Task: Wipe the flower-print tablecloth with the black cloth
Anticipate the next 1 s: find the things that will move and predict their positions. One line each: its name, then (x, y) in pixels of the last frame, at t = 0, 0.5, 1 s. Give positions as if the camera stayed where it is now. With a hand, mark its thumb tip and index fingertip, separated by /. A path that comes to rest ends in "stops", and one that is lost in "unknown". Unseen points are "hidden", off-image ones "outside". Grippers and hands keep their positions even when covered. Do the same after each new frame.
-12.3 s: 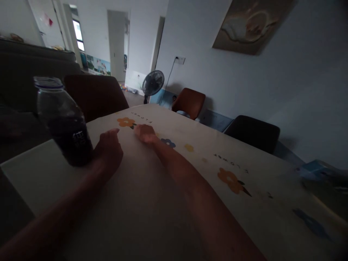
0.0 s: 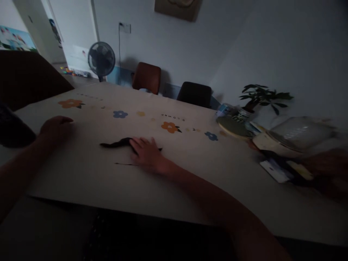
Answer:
black cloth: (126, 143) (225, 165) (206, 170)
right hand: (130, 154)/(130, 141) (232, 175)/(229, 166) (200, 184)/(196, 169)

